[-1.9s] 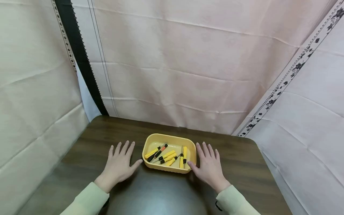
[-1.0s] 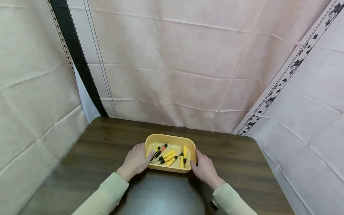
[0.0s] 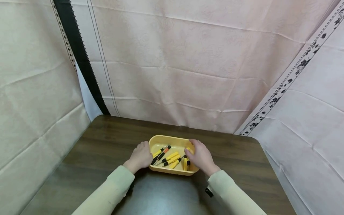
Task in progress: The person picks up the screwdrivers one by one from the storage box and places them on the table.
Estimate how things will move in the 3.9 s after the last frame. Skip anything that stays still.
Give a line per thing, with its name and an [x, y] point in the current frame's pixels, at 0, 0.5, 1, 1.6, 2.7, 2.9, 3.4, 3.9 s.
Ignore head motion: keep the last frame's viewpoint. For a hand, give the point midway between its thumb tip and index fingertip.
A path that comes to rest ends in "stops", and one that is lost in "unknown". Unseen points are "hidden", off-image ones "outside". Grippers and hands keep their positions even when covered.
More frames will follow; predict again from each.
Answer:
yellow-handled screwdriver: [189, 158] [189, 158] [189, 158] hidden [182, 155] [181, 154] [187, 146] [208, 147]
right hand: [186, 146] [185, 147] [184, 147] [187, 153] [183, 156] [182, 156] [186, 144] [206, 143]

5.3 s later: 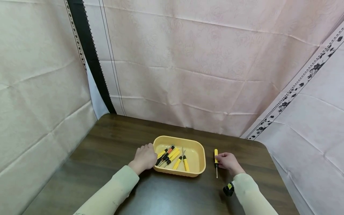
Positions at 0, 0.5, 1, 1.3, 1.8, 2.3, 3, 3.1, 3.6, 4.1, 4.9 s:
right hand: [215, 158] [216, 159] [216, 159] [217, 154] [211, 145] [197, 146] [186, 152] [186, 153] [184, 157] [184, 161] [185, 161]

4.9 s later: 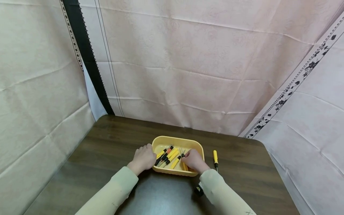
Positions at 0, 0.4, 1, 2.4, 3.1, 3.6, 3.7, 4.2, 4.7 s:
yellow-handled screwdriver: [184, 160] [184, 158] [187, 155] [211, 152] [220, 159] [222, 164] [223, 165] stops
right hand: [184, 160] [184, 158] [185, 152] [209, 148] [218, 155] [220, 160] [221, 161] [221, 163] [222, 164]

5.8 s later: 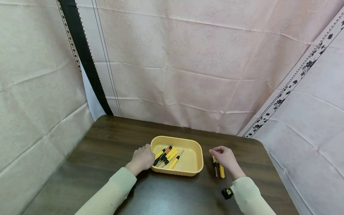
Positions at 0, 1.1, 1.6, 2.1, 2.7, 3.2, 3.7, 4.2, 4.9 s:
yellow-handled screwdriver: [176, 161] [176, 161] [176, 161] [176, 160] [178, 161] [179, 161] [180, 157] [182, 155] [184, 152]
right hand: [210, 151] [183, 155] [178, 161] [177, 161] [177, 161] [178, 160] [179, 155] [180, 151] [182, 147]

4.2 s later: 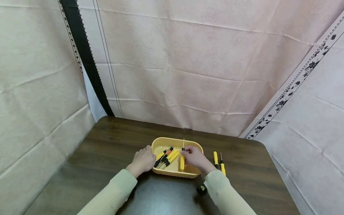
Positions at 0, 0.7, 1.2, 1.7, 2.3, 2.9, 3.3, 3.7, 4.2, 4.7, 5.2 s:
yellow-handled screwdriver: [183, 156] [186, 153] [190, 152] [205, 151] [234, 162] [236, 170] [232, 170] [232, 170] stops
right hand: [181, 153] [183, 148] [187, 147] [202, 146] [232, 155] [234, 166] [230, 167] [229, 168] [229, 168] [229, 168] [229, 163]

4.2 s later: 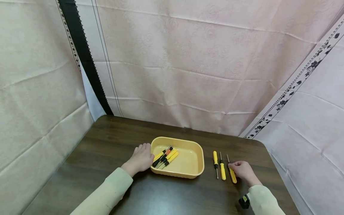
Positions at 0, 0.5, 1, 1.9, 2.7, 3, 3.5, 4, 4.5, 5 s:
yellow-handled screwdriver: [170, 159] [170, 159] [170, 159] [170, 159] [170, 159] [170, 159] [170, 159] [170, 160] [172, 160] [179, 159]
right hand: [229, 167] [229, 167] [229, 163] [207, 150] [184, 154] [179, 159] [177, 161] [174, 160] [175, 159] [181, 160]

